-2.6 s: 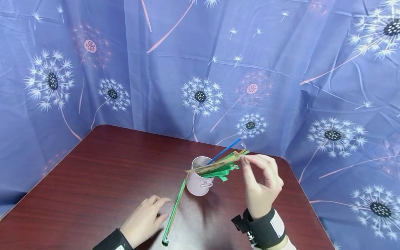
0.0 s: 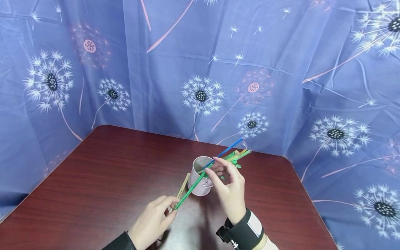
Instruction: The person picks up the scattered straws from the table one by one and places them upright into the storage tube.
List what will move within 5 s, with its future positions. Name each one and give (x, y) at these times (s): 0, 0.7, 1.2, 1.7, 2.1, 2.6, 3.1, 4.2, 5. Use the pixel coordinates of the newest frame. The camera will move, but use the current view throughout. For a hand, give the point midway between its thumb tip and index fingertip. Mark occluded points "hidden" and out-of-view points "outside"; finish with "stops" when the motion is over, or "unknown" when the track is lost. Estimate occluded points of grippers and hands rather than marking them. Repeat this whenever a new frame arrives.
green wrapped straw: (193, 187) (200, 178) (217, 163) (216, 166) hidden hidden hidden hidden hidden
tan paper-wrapped straw: (181, 191) (177, 199) (179, 196) (175, 200) (175, 196) (176, 181) (191, 180) (217, 155) (219, 163)
left hand: (180, 207) (178, 212) (173, 228) (165, 222) (165, 214) (166, 205) (175, 203) (176, 203) (181, 193)
right hand: (211, 165) (224, 163) (239, 157) (227, 163) (222, 166) (219, 164) (214, 161) (238, 154) (231, 159)

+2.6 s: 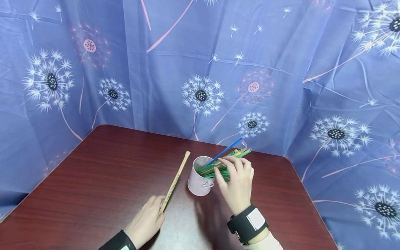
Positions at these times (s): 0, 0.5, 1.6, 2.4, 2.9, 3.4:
tan paper-wrapped straw: (176, 181) (191, 180) (217, 155) (219, 163) hidden hidden
left hand: (166, 205) (175, 203) (176, 203) (181, 193) (195, 177) (205, 169)
right hand: (219, 164) (214, 161) (238, 154) (231, 159) (226, 163) (224, 164)

